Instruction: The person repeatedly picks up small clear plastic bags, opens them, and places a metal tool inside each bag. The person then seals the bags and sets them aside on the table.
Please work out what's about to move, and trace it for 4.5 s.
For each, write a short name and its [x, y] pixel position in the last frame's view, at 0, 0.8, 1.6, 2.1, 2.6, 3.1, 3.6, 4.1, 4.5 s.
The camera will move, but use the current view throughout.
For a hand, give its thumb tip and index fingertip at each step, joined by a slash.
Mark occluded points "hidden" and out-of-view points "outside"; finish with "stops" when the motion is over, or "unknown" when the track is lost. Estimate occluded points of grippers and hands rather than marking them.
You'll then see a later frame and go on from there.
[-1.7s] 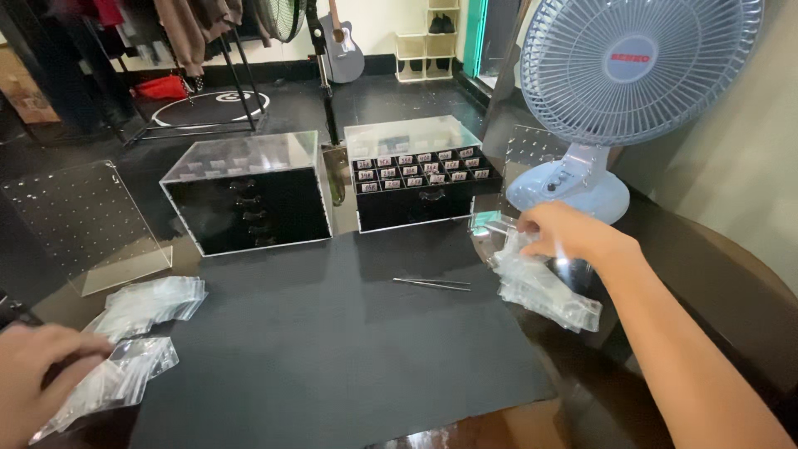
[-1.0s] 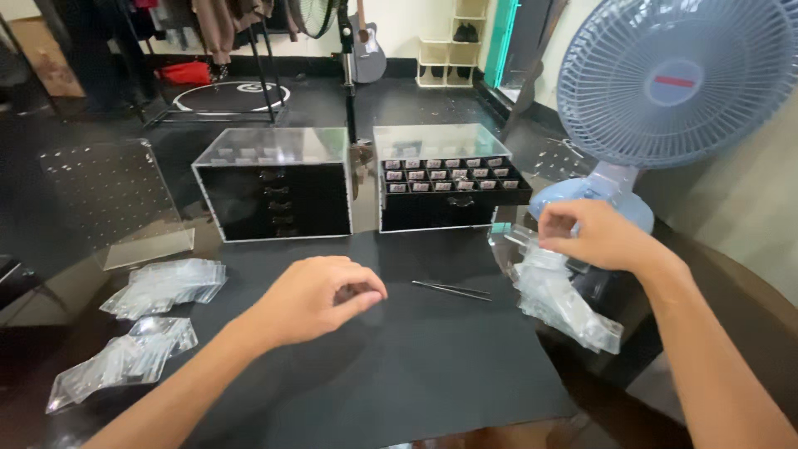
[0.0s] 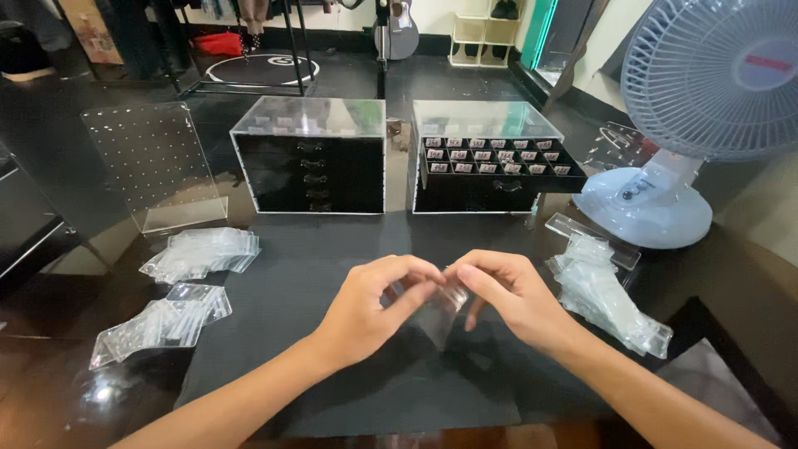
metal tweezers: hidden hidden hidden [477, 274] [488, 241] [460, 285] [474, 252] [581, 134] [554, 145]
small clear plastic bag: [443, 307] [430, 315] [424, 297] [407, 276] [410, 276] [414, 283] [416, 279] [421, 287] [423, 288]
left hand: [432, 284]/[445, 279] [436, 298]/[426, 298] [438, 310]/[439, 280] [418, 285]/[420, 255] [423, 290]/[422, 254] [429, 296]/[436, 263] [432, 294]/[434, 254] [441, 304]/[439, 267] [440, 306]/[437, 270]
right hand: [457, 268]/[439, 283] [442, 305]/[434, 277] [448, 293]/[442, 282] [481, 263]/[480, 262] [492, 242]/[486, 233] [458, 291]/[449, 283] [484, 251]/[480, 243] [591, 123]/[600, 128] [557, 142]/[565, 145]

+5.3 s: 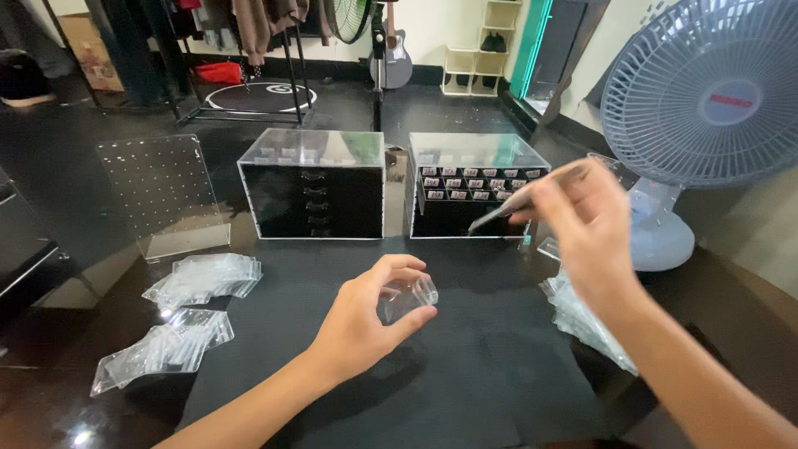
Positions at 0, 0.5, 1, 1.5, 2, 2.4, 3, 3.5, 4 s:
metal tweezers: [524, 200] [506, 243] hidden hidden hidden hidden hidden hidden [473, 306]
small clear plastic bag: [409, 297] [404, 289] [408, 302] [424, 309] [430, 308] [434, 311] [434, 312] [429, 303] [413, 277]
left hand: [433, 313]/[423, 271] [433, 313]/[410, 264] [436, 317]/[428, 314] [432, 311]/[432, 309] [432, 309]/[434, 308] [430, 306]/[431, 319] [432, 313]/[430, 327] [420, 301]/[420, 313] [398, 269]/[402, 276]
right hand: [539, 186]/[537, 189] [503, 237]/[499, 232] [446, 297]/[435, 299] [442, 310]/[442, 313] [447, 303]/[447, 308] [442, 310]/[442, 315] [446, 308]/[444, 312] [449, 302]/[444, 304] [467, 276]/[466, 278]

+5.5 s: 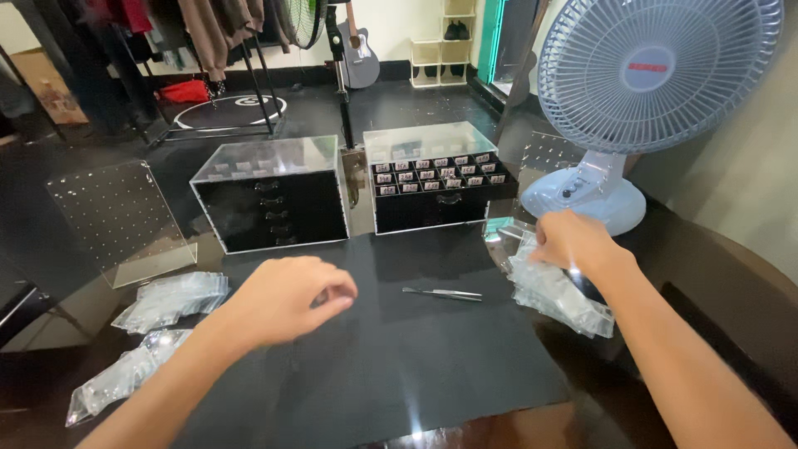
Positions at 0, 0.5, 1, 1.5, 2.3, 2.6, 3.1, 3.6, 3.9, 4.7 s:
metal tweezers: [443, 294] [443, 294] [443, 294] [443, 294] [443, 294] [443, 294] [443, 294] [443, 294] [443, 294] [429, 250]
small clear plastic bag: hidden [537, 246] [399, 259] [384, 316] [391, 314] [389, 310] [384, 327] [380, 306] [365, 295] [361, 289]
left hand: [345, 303]/[346, 302] [348, 294]/[351, 301] [368, 274]/[402, 287] [378, 299]/[375, 321] [367, 295]/[390, 294] [382, 303]/[386, 294] [383, 305]/[373, 311] [386, 314]/[385, 289] [376, 305]/[375, 271] [374, 301]/[369, 265]
right hand: [531, 261]/[543, 246] [541, 232]/[549, 245] [414, 264]/[406, 264] [400, 291]/[392, 294] [403, 275]/[394, 287] [402, 296]/[391, 280] [397, 316]/[389, 313] [399, 299]/[397, 298] [417, 268]/[414, 267] [427, 251]/[422, 240]

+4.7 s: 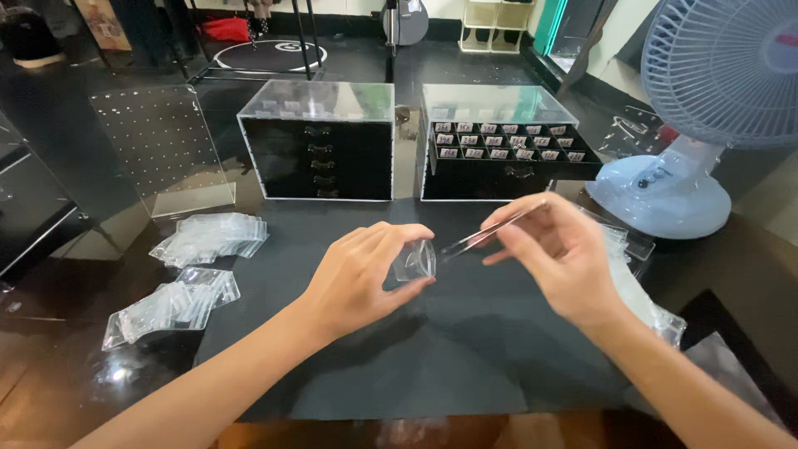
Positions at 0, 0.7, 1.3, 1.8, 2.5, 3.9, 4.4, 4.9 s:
metal tweezers: [493, 228] [473, 263] [615, 126] [576, 141] [524, 173] [488, 281] stops
small clear plastic bag: [415, 261] [421, 270] [414, 259] [418, 264] [417, 257] [430, 273] [442, 280] [442, 282]
left hand: [426, 276]/[428, 236] [440, 284]/[445, 242] [427, 266]/[433, 231] [430, 273]/[438, 240] [436, 269]/[422, 212] [449, 282]/[434, 263] [436, 279]/[434, 276] [435, 275]/[430, 294]
right hand: [500, 230]/[494, 217] [458, 266]/[449, 253] [627, 122]/[627, 129] [582, 141]/[583, 140] [544, 168]/[533, 169] [449, 270]/[443, 271] [453, 283]/[446, 273] [450, 279]/[448, 280]

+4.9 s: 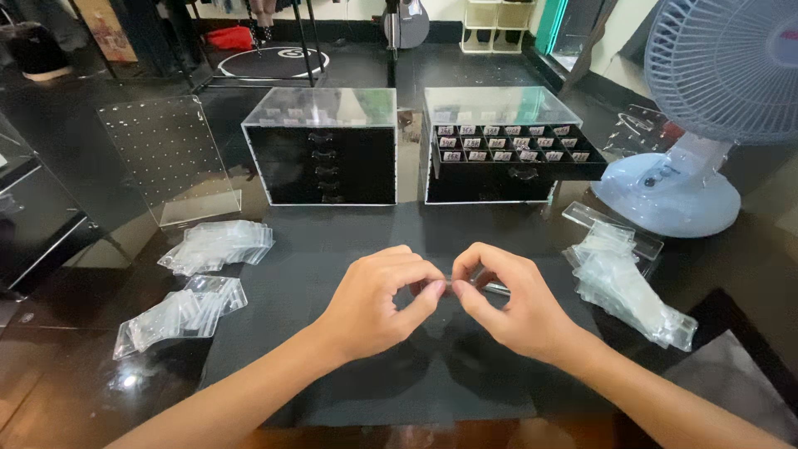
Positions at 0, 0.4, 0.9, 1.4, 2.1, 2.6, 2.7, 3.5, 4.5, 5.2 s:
small clear plastic bag: [446, 288] [449, 289] [449, 284] [445, 282] [455, 338] [458, 347] [459, 348] hidden hidden hidden
small clear plastic bag: hidden hidden hidden hidden hidden hidden hidden hidden [608, 253] [460, 284]
left hand: [439, 282]/[434, 301] [442, 287]/[438, 307] [438, 279]/[436, 295] [437, 276]/[434, 291] [447, 335]/[438, 326] [453, 349]/[441, 343] [454, 348]/[445, 345] [211, 239]/[213, 261] [391, 287]/[381, 288] [444, 284]/[451, 266]
right hand: [455, 285]/[452, 286] [453, 288]/[457, 293] [463, 281]/[461, 284] [458, 281]/[457, 284] [461, 298]/[427, 292] [466, 289]/[439, 292] [466, 292]/[440, 287] [612, 256]/[610, 274] [620, 257]/[629, 258] [464, 280]/[467, 272]

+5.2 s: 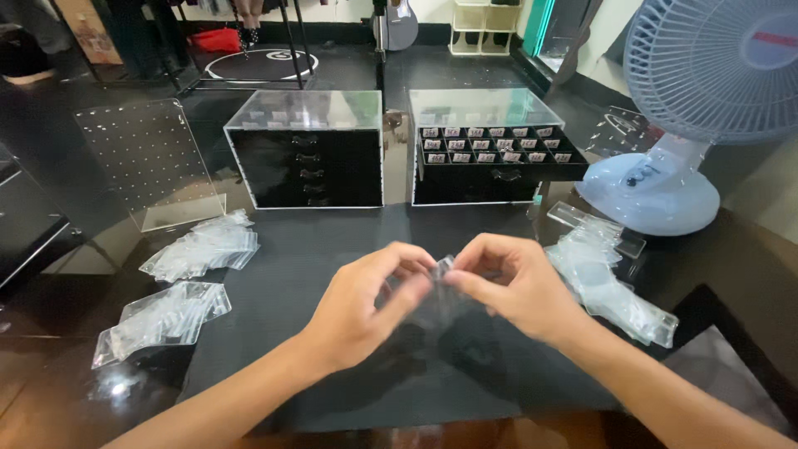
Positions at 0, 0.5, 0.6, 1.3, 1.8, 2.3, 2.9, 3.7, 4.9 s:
metal tweezers: hidden hidden hidden hidden [451, 286] [533, 172] [540, 137] [556, 135] [424, 225]
small clear plastic bag: [444, 284] [429, 301] [426, 302] [420, 289] [386, 267] [388, 267] [394, 275] stops
left hand: [427, 285]/[434, 267] [418, 286]/[434, 286] [412, 285]/[426, 292] [430, 301]/[432, 263] [400, 277]/[399, 245] [401, 278]/[400, 245] [408, 290]/[407, 257] [410, 293]/[411, 260] [418, 288]/[415, 251]
right hand: [448, 281]/[451, 273] [438, 289]/[429, 295] [435, 291]/[428, 301] [442, 283]/[436, 280] [461, 290]/[461, 286] [532, 174]/[535, 157] [527, 137]/[541, 141] [548, 129]/[568, 140] [425, 222]/[437, 221]

